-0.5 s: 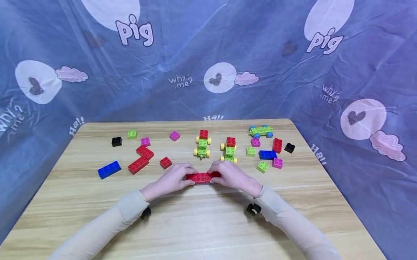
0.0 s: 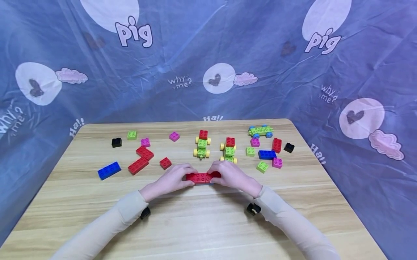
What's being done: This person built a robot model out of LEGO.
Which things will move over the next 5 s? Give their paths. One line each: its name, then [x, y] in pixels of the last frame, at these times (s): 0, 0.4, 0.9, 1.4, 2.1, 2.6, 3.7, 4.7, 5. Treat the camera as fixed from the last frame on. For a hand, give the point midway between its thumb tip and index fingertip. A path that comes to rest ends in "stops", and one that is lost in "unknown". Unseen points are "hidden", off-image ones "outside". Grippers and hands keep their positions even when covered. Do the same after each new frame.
long red brick with blue underside: [203, 178] [203, 178] [204, 178] [204, 179] [204, 179] [203, 179] [206, 180] [221, 151] [219, 141]
green wheeled base with red brick: [202, 145] [202, 145] [202, 145] [202, 145] [202, 145] [203, 146] [200, 150] stops
left hand: [200, 180] [200, 180] [199, 179] [198, 146] [206, 132] [206, 133] [203, 139] [202, 142] [201, 142]
right hand: [212, 179] [212, 179] [212, 180] [212, 180] [212, 180] [213, 180] [216, 180] [230, 152] [228, 141]

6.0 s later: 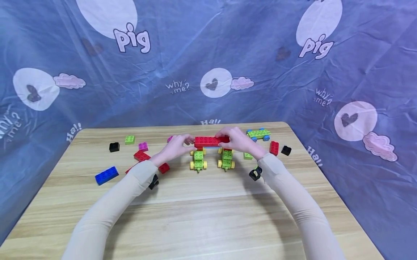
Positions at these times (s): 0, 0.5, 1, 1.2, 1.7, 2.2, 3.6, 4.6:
right hand: [221, 142] [221, 142] [230, 143] stops

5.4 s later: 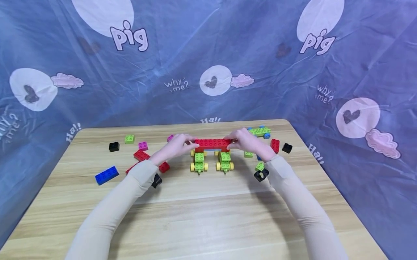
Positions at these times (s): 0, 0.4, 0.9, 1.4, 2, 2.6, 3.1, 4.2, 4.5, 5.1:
left hand: [201, 143] [202, 143] [201, 143] [201, 143] [201, 143] [201, 145] [201, 145] [144, 131] [124, 135] [117, 144]

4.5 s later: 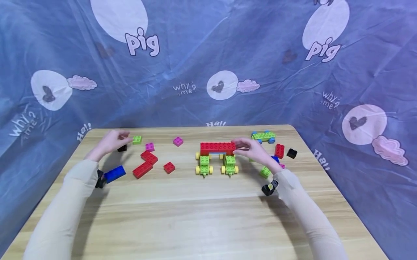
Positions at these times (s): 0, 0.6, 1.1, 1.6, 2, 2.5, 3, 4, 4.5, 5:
small black brick: [123, 148] [122, 146] [122, 148] [126, 145] [139, 143] [151, 144] [165, 145] [195, 142] [198, 141] [198, 141]
left hand: [133, 136] [126, 144] [124, 149] [129, 146] [142, 144] [154, 144] [168, 146] [199, 142] [202, 142] [202, 142]

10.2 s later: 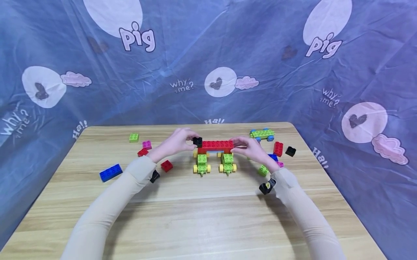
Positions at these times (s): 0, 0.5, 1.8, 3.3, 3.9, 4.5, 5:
small black brick: [291, 151] [291, 151] [291, 151] [291, 151] [290, 147] [272, 139] [254, 138]
right hand: [235, 146] [235, 146] [241, 143] [296, 150] [296, 146] [277, 138] [260, 138]

